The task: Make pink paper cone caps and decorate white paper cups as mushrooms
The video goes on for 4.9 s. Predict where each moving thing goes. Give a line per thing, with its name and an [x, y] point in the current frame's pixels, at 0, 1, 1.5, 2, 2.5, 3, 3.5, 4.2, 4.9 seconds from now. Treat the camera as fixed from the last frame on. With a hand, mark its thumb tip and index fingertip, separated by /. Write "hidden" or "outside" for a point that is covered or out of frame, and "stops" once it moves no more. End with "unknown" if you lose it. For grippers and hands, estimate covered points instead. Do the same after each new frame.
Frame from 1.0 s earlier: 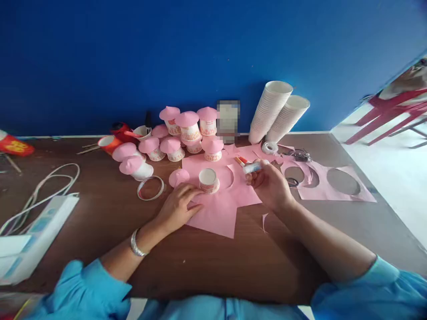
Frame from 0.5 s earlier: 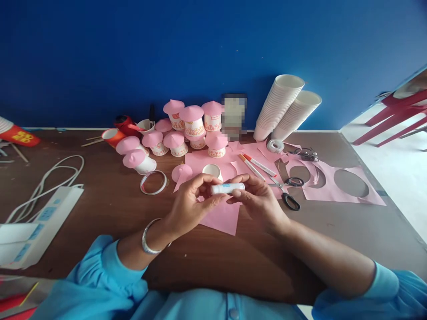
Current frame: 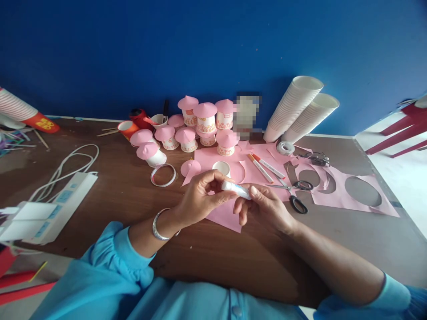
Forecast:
white glue tube with blue label: [236, 189] [233, 188] [202, 147] [227, 165] [244, 184] [240, 186] [241, 181] [242, 184] [267, 162]
left hand: [237, 194]/[226, 190] [239, 192]/[229, 186] [202, 149]/[194, 147] [227, 168]/[220, 162] [246, 191]/[236, 181] [243, 193]/[233, 186] [242, 188]/[228, 185] [239, 196]/[235, 174] [235, 183]/[227, 167]
right hand: [249, 188]/[232, 198] [247, 183]/[243, 194] [163, 268]/[160, 269] [241, 176]/[237, 173] [245, 191]/[240, 174] [247, 192]/[235, 199] [252, 185]/[239, 193] [256, 179]/[244, 178] [268, 161]/[266, 159]

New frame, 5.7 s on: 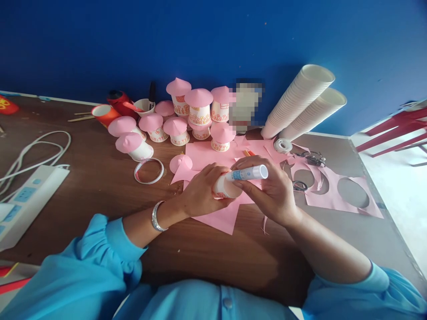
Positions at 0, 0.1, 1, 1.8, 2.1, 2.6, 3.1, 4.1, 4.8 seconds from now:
white glue tube with blue label: [248, 173] [248, 173] [250, 167] [253, 169] [255, 166] [255, 168] [255, 171] [255, 183] [255, 175]
short white paper cup with red print: [227, 185] [227, 185] [227, 187] [225, 185] [225, 186] [224, 182] [222, 181] [220, 179] [219, 178]
left hand: [233, 195]/[231, 178] [233, 195]/[231, 177] [228, 194]/[230, 175] [229, 192]/[226, 175] [231, 194]/[227, 174] [230, 192]/[226, 172] [232, 192]/[223, 170] [233, 188]/[221, 169] [234, 187]/[220, 165]
right hand: [235, 179]/[236, 172] [235, 179]/[236, 170] [236, 175]/[240, 169] [237, 175]/[244, 171] [237, 172]/[246, 168] [239, 172]/[246, 167] [238, 174]/[248, 170] [237, 181]/[250, 181] [238, 175]/[251, 173]

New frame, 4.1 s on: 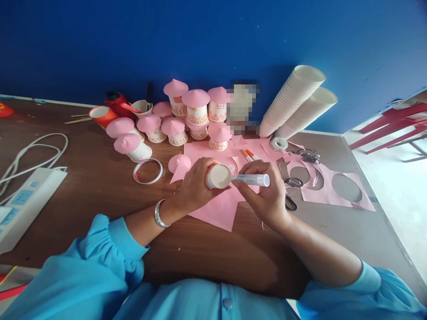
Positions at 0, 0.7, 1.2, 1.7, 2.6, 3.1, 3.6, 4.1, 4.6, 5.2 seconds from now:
white glue tube with blue label: [252, 180] [252, 172] [250, 172] [252, 168] [254, 171] [253, 172] [248, 173] [245, 179] [234, 197] [237, 197]
left hand: [231, 185]/[219, 167] [232, 185]/[218, 164] [231, 184]/[216, 161] [222, 181]/[221, 158] [226, 180]/[219, 167] [228, 181]/[217, 165] [229, 181]/[215, 162] [227, 178]/[213, 160] [217, 173]/[214, 161] [218, 175]/[215, 161]
right hand: [234, 178]/[247, 177] [236, 173]/[248, 170] [233, 173]/[245, 170] [241, 169]/[243, 166] [238, 173]/[244, 170] [238, 172]/[246, 171] [233, 174]/[243, 172] [230, 178]/[241, 179] [222, 196]/[223, 193] [226, 196]/[228, 192]

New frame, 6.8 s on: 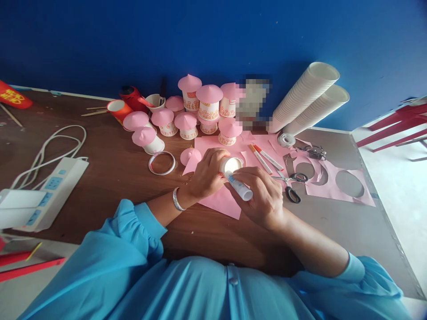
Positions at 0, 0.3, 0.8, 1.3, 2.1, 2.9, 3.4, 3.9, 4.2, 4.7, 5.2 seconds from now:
white glue tube with blue label: [240, 188] [234, 195] [242, 188] [241, 178] [259, 184] [257, 180] [265, 157] [265, 162] [257, 164] [233, 187] [232, 186]
short white paper cup with red print: [231, 166] [231, 168] [231, 167] [228, 169] [230, 167] [231, 168] [227, 166] [227, 169] [218, 169] [223, 168] [223, 168]
left hand: [232, 169]/[231, 158] [230, 169]/[230, 158] [232, 171]/[233, 161] [233, 172]/[236, 164] [229, 170]/[232, 158] [233, 171]/[232, 160] [241, 179]/[229, 159] [232, 181]/[227, 158] [223, 180]/[217, 151] [239, 191]/[241, 183] [240, 189]/[235, 185]
right hand: [231, 184]/[232, 180] [228, 190]/[227, 187] [234, 183]/[232, 180] [234, 175]/[232, 174] [241, 184]/[247, 179] [250, 178]/[247, 175] [252, 161]/[257, 156] [272, 159]/[262, 157] [269, 156]/[258, 163] [244, 187]/[234, 195] [245, 188]/[235, 190]

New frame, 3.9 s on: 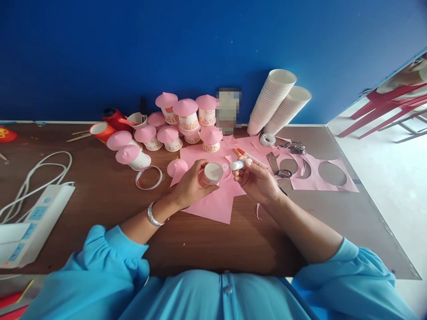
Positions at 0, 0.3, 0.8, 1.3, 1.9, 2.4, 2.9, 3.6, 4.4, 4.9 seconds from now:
white glue tube with blue label: [240, 164] [235, 168] [211, 194] [212, 194] [212, 196] [215, 198] [216, 196] [219, 203] [242, 160] [234, 160]
short white paper cup with red print: [211, 175] [203, 176] stops
small clear glue cap: hidden hidden [224, 169] [224, 169] [224, 169] [225, 167] [226, 185] [236, 198] [252, 165] hidden
left hand: [218, 186]/[210, 165] [209, 187]/[199, 160] [218, 196]/[221, 188] [219, 194]/[217, 191] [220, 200]/[220, 192] [221, 204]/[221, 202] [222, 203]/[216, 199] [222, 207]/[221, 202] [189, 183]/[190, 173] [176, 169]/[178, 161]
right hand: [246, 161]/[239, 160] [243, 158]/[236, 166] [223, 192]/[216, 201] [225, 192]/[218, 195] [217, 208]/[214, 196] [228, 169]/[223, 162] [226, 187]/[223, 184] [236, 200]/[226, 192] [248, 165]/[246, 160] [238, 172]/[239, 167]

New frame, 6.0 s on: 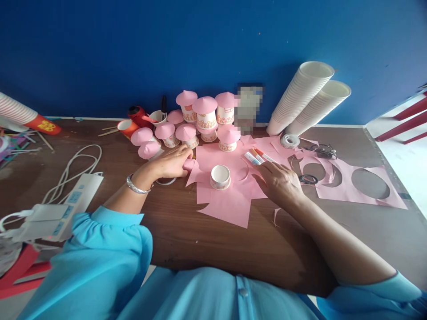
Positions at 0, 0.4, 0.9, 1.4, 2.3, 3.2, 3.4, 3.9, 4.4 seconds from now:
pink paper cone cap: [190, 164] [187, 150] [228, 169] [222, 172] stops
left hand: [185, 170]/[188, 162] [191, 157]/[185, 144] [225, 169]/[218, 156] [218, 163]/[213, 159] [217, 166]/[214, 162] stops
right hand: [255, 173]/[252, 166] [251, 172]/[247, 170] [234, 178]/[240, 187] [231, 173]/[237, 186] [231, 175]/[236, 185] [230, 174]/[237, 185] [231, 174]/[236, 185] [230, 174]/[237, 184] [233, 166]/[238, 181]

